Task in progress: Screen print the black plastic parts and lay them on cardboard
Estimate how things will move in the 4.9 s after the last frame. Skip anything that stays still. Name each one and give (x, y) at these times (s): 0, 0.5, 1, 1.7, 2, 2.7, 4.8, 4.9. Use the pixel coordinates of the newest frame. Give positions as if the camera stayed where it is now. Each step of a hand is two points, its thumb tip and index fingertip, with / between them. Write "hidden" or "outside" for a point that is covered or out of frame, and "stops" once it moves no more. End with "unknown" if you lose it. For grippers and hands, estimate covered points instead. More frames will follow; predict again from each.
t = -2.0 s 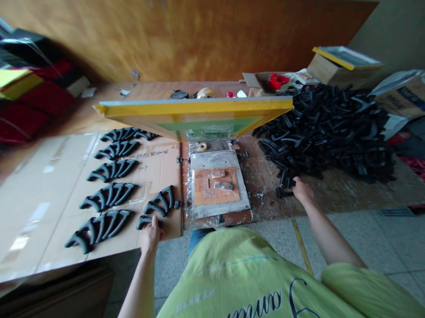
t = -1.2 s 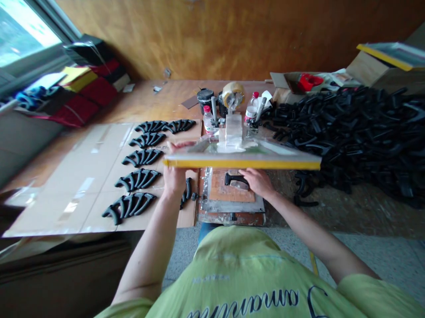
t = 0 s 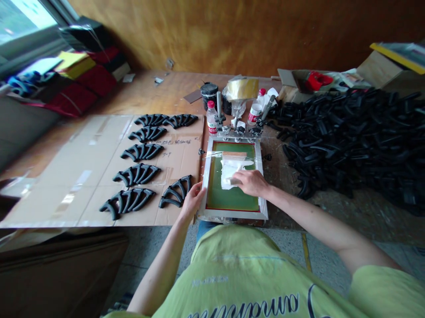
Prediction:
yellow-edged screen printing frame: (234, 178) (246, 144) (256, 117) (256, 117) (256, 117) (256, 117) (236, 180) (235, 179)
ink squeegee: (236, 179) (238, 123) (238, 123) (238, 123) (238, 123) (238, 123) (238, 123) (235, 156)
bunch of black plastic parts: (178, 190) (178, 190) (178, 190) (178, 190) (177, 197) (169, 188) (181, 134) (181, 134)
black plastic part: hidden (237, 179) (221, 188) (163, 207) (163, 208) (158, 206) hidden hidden
black plastic part: hidden hidden hidden (291, 177) (243, 179) (232, 177) hidden hidden
left hand: (207, 188)/(205, 183) (180, 130)/(198, 134) (226, 188)/(231, 195) (172, 204)/(176, 212) (190, 200)/(180, 196) (190, 193)/(182, 194) (208, 180)/(204, 171) (209, 180)/(204, 172)
right hand: (234, 183)/(231, 181) (268, 147)/(269, 148) (227, 191)/(228, 191) (289, 182)/(293, 175) (248, 183)/(243, 178) (240, 179)/(233, 177) (244, 156)/(246, 140) (238, 160)/(238, 149)

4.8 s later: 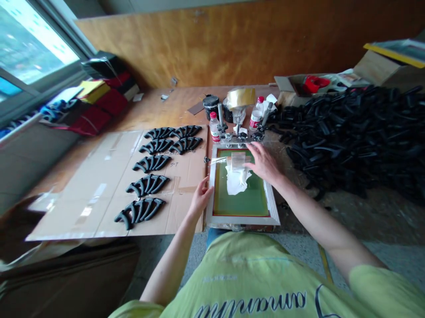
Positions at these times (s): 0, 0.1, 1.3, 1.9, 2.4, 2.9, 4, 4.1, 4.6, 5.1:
yellow-edged screen printing frame: (241, 185) (240, 185) (244, 170) (247, 126) (247, 126) (247, 126) (238, 184) (239, 184) (239, 184) (247, 146)
ink squeegee: (237, 163) (238, 163) (240, 144) hidden hidden hidden (238, 185) (241, 194) (240, 177) (237, 129)
black plastic part: hidden hidden hidden (236, 182) (218, 186) (194, 190) stops
black plastic part: hidden hidden hidden hidden (312, 171) (258, 179) hidden hidden hidden (186, 193)
left hand: (214, 186)/(210, 179) (215, 187)/(210, 180) (193, 161)/(207, 164) (233, 183)/(240, 192) unknown
right hand: (247, 161)/(248, 146) (242, 166)/(241, 155) (269, 142)/(270, 138) (238, 188)/(241, 188) (318, 173)/(313, 166) (264, 181)/(259, 175) (245, 186)/(241, 189) (247, 192)/(243, 194) (240, 183)/(235, 179) (262, 166)/(264, 165)

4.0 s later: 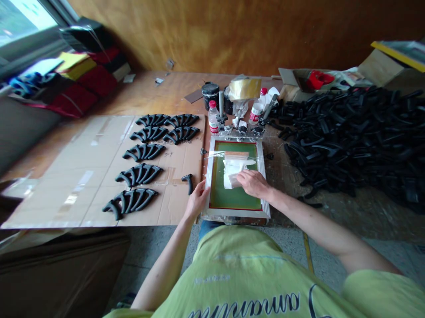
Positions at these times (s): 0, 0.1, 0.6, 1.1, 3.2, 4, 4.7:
yellow-edged screen printing frame: (236, 178) (236, 178) (237, 178) (251, 138) (238, 179) (236, 177) (249, 149)
ink squeegee: (236, 179) (239, 189) (240, 171) (241, 119) (241, 119) (235, 178) (240, 126)
left hand: (210, 188)/(208, 182) (211, 188)/(208, 182) (210, 187)/(207, 181) (189, 132)/(201, 133) (205, 180)/(203, 174) (209, 184)/(208, 180) (184, 138)/(202, 138)
right hand: (242, 180)/(238, 183) (244, 186)/(240, 188) (237, 177)/(232, 173) (261, 161)/(262, 160) (263, 156)/(263, 145) (242, 179)/(237, 180) unknown

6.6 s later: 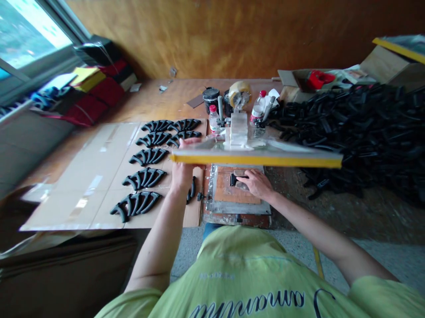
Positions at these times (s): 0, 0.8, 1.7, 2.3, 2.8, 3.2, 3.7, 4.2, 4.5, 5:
yellow-edged screen printing frame: (247, 152) (237, 180) (242, 158) (251, 118) (251, 118) (251, 118) (251, 142) (238, 179) stops
ink squeegee: (238, 129) (244, 185) (240, 136) (240, 136) (240, 136) (240, 136) (240, 136) (237, 162) (242, 189) (240, 174)
black plastic part: (238, 180) hidden (242, 184) (218, 191) (173, 200) stops
black plastic part: hidden hidden hidden hidden (316, 177) (257, 175) (238, 180) hidden hidden hidden
left hand: (183, 142)/(200, 145) (211, 187)/(211, 185) unknown
right hand: (250, 177)/(245, 177) (246, 184)/(241, 187) (269, 146)/(270, 147) (232, 192)/(232, 192) (310, 173)/(311, 178) (257, 179)/(257, 173) (248, 179)/(244, 176) (239, 165)/(237, 159) (244, 187)/(241, 190) (238, 180)/(233, 175)

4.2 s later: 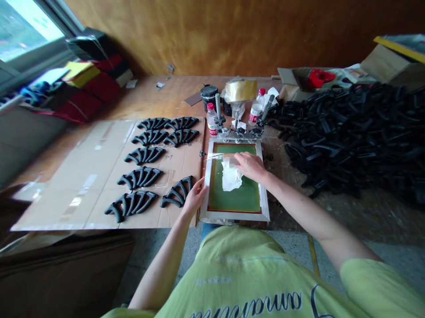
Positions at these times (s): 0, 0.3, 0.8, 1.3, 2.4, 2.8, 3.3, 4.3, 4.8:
yellow-edged screen printing frame: (235, 179) (235, 179) (234, 179) (243, 148) (254, 116) stops
ink squeegee: (234, 162) (239, 189) (237, 174) (237, 119) (237, 119) (237, 119) (237, 119) (237, 119) (234, 137)
black plastic part: (189, 181) (189, 181) (189, 181) (189, 181) (189, 181) (189, 181) (189, 183) (190, 149) (189, 150)
black plastic part: (183, 186) (183, 186) (183, 186) (183, 186) (183, 186) (183, 186) (182, 187) (183, 151) (182, 152)
black plastic part: (177, 192) (177, 192) (177, 192) (177, 192) (177, 192) (177, 192) (175, 192) (175, 153) (175, 153)
black plastic part: (171, 201) (171, 201) (171, 201) (171, 201) (171, 201) (171, 201) (168, 199) (168, 154) (168, 155)
black plastic part: hidden hidden hidden (239, 181) (165, 207) (166, 205) (163, 207) (163, 160) (163, 160)
black plastic part: hidden hidden hidden hidden (312, 161) (277, 163) (234, 180) stops
left hand: (208, 186)/(205, 179) (208, 186)/(207, 181) (208, 186)/(207, 180) (181, 137)/(199, 139) (173, 204)/(180, 213) (179, 204)/(173, 205) (191, 192)/(183, 194) (188, 158)/(181, 155) (175, 120)/(193, 128)
right hand: (237, 165)/(235, 159) (242, 187)/(238, 190) (236, 180)/(230, 175) (261, 156)/(264, 158) (306, 164)/(303, 164) (274, 168)/(278, 160) (237, 181)/(232, 180) (237, 182)/(229, 179) (237, 191)/(231, 188)

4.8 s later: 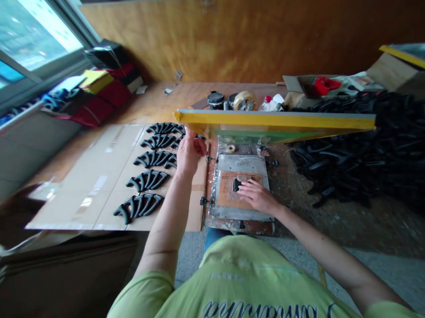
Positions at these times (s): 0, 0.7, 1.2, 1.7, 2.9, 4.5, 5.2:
yellow-edged screen printing frame: (262, 126) (240, 184) (238, 183) (238, 183) (251, 160) (252, 130) (252, 130)
ink squeegee: (241, 144) (237, 167) (239, 175) (238, 176) (245, 127) stops
black plastic part: (240, 185) hidden hidden hidden (245, 187) hidden (186, 186)
black plastic part: hidden hidden hidden hidden hidden (360, 180) (322, 179)
left hand: (186, 128)/(203, 135) (214, 189)/(212, 181) (213, 190)/(213, 183) (213, 190)/(213, 183) (191, 146)/(206, 149) unknown
right hand: (242, 197)/(237, 193) (240, 172)/(239, 164) (238, 177)/(242, 175) (239, 180)/(237, 180) (266, 162)/(271, 162) (356, 179)/(362, 180) (320, 179)/(320, 178)

